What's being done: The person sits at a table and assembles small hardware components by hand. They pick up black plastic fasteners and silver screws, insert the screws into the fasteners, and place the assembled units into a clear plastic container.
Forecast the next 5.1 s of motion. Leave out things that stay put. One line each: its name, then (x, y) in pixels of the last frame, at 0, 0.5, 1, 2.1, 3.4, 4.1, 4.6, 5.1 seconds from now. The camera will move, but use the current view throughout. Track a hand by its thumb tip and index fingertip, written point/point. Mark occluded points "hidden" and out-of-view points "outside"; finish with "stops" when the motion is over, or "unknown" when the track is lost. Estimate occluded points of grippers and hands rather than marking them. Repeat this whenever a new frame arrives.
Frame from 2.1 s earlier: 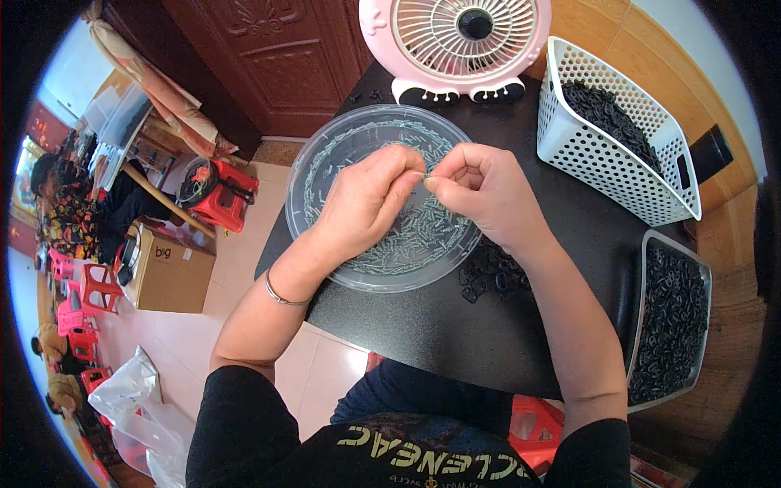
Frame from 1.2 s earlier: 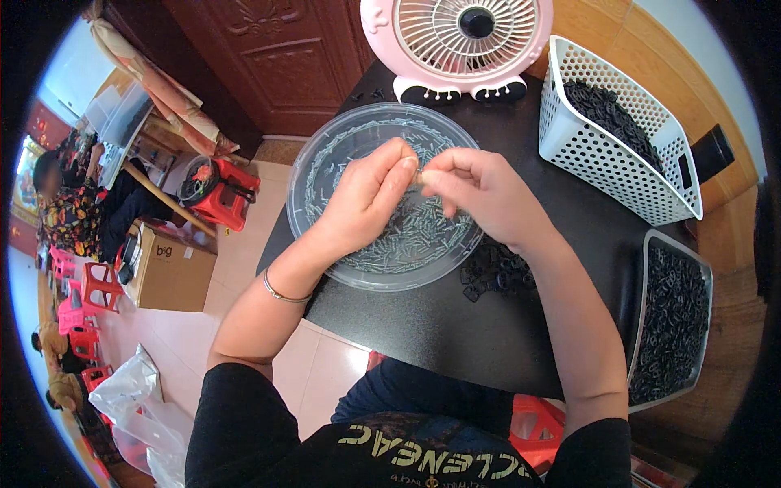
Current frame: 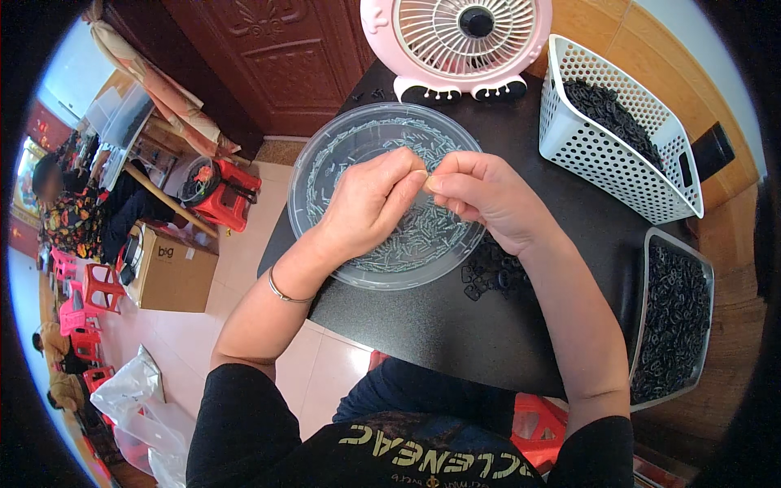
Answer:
small silver spring-like screw: (428, 176) (426, 174) (422, 174) (430, 169) (417, 173) (434, 158) (546, 174) (572, 230)
left hand: (422, 175)/(416, 179) (418, 164)/(405, 195) (415, 160)/(401, 197) (419, 167)/(416, 180) (412, 157)/(403, 184) (382, 152)/(372, 153) (443, 179)/(450, 165) (560, 237)/(573, 224)
right hand: (435, 183)/(437, 190) (440, 186)/(448, 179) (436, 183)/(436, 179) (443, 162)/(432, 193) (426, 178)/(423, 184) (442, 163)/(445, 161) (552, 187)/(551, 181) (571, 236)/(564, 235)

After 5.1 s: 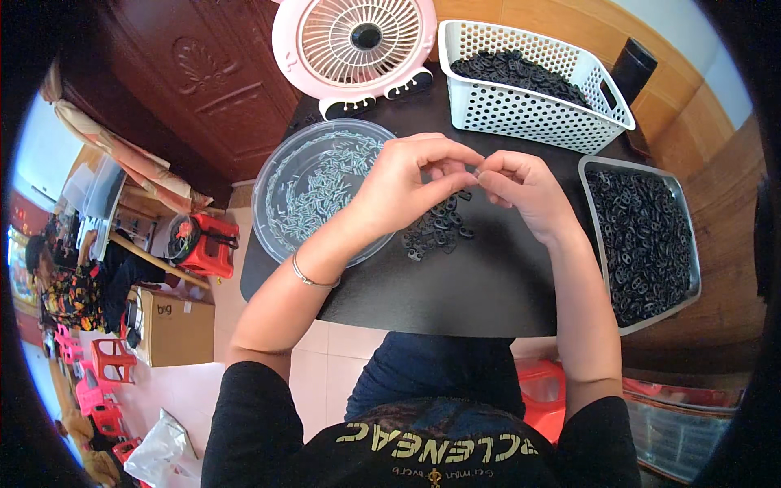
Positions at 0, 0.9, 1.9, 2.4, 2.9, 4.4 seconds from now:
small silver spring-like screw: (476, 174) (446, 177) stops
left hand: (464, 182)/(473, 168) (438, 170)/(436, 171) unknown
right hand: (477, 180)/(474, 181) (470, 204)/(468, 200) (467, 176)/(463, 162) (465, 179)/(463, 165) (465, 181)/(462, 169) (467, 180)/(466, 164)

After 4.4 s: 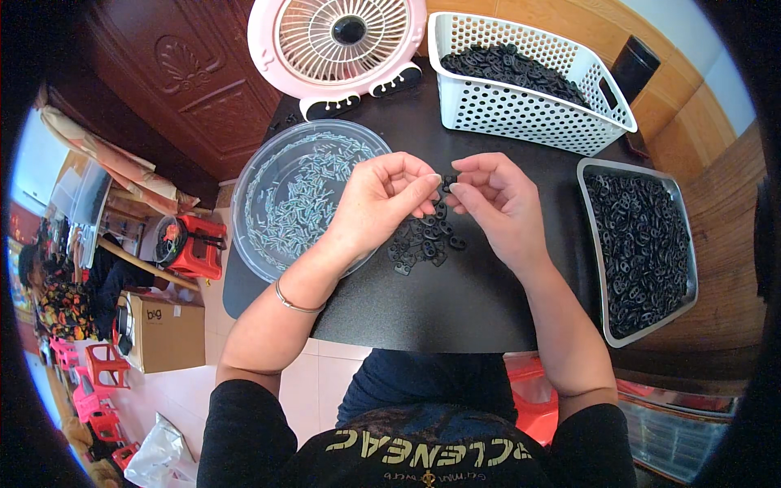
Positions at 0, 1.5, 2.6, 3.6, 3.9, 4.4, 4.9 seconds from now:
small silver spring-like screw: (441, 184) (445, 189) (444, 187) (469, 166) (462, 174) (455, 178) hidden
black plastic fastener insert: (449, 182) (451, 184) (450, 184) (478, 165) (471, 174) (464, 179) (455, 185)
black oval plastic fastener shell: hidden hidden hidden (441, 232) (437, 207) (440, 189) (436, 194)
left hand: (436, 178)/(435, 184) (436, 186)/(435, 183) (437, 189)/(437, 187) (432, 240)/(445, 227) (435, 216)/(445, 194) (434, 195)/(436, 184) (434, 199)/(434, 178)
right hand: (459, 188)/(458, 170) (458, 189)/(455, 179) (457, 191)/(449, 176) (478, 168)/(474, 158) (470, 177)/(467, 167) (467, 181)/(457, 165) (458, 190)/(450, 174)

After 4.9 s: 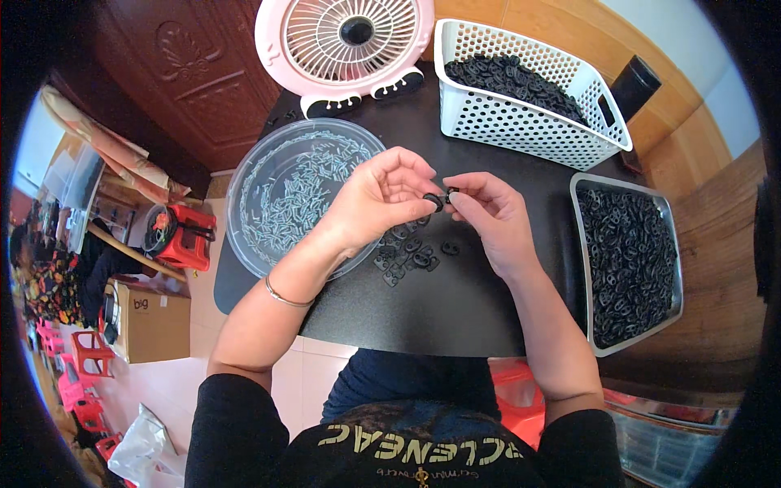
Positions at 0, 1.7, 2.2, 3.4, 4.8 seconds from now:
black plastic fastener insert: (451, 193) (452, 187) (449, 189) (437, 203) (437, 211)
black oval plastic fastener shell: (433, 201) (442, 187) (441, 188) (439, 193) (439, 203)
left hand: (431, 206)/(432, 185) (435, 196)/(445, 176) (431, 196)/(442, 178) (427, 182)/(429, 182) (430, 194)/(424, 190)
right hand: (455, 198)/(447, 182) (456, 194)/(459, 181) (454, 198)/(455, 186) (438, 211)/(447, 202) (429, 221)/(438, 192)

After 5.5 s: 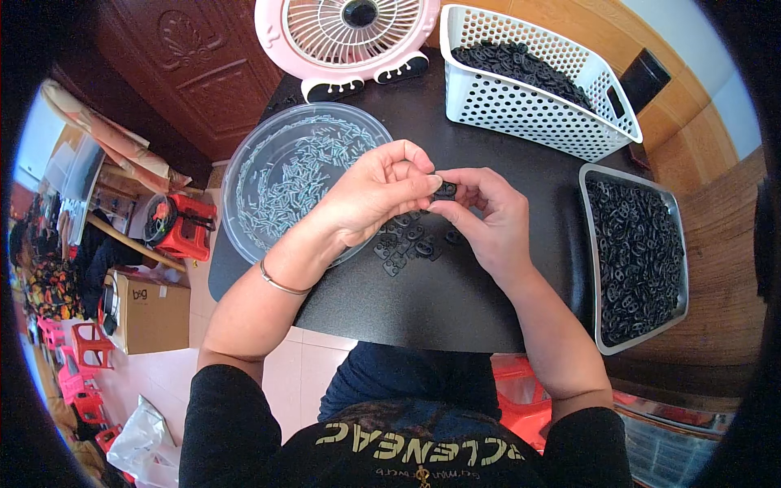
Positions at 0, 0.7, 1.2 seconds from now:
black plastic fastener insert: (443, 195) (455, 178) (458, 181)
left hand: (437, 182)/(427, 173) (436, 179)/(441, 169) (440, 178)/(446, 174)
right hand: (436, 207)/(443, 176) (450, 192)/(449, 163) (455, 191)/(450, 164)

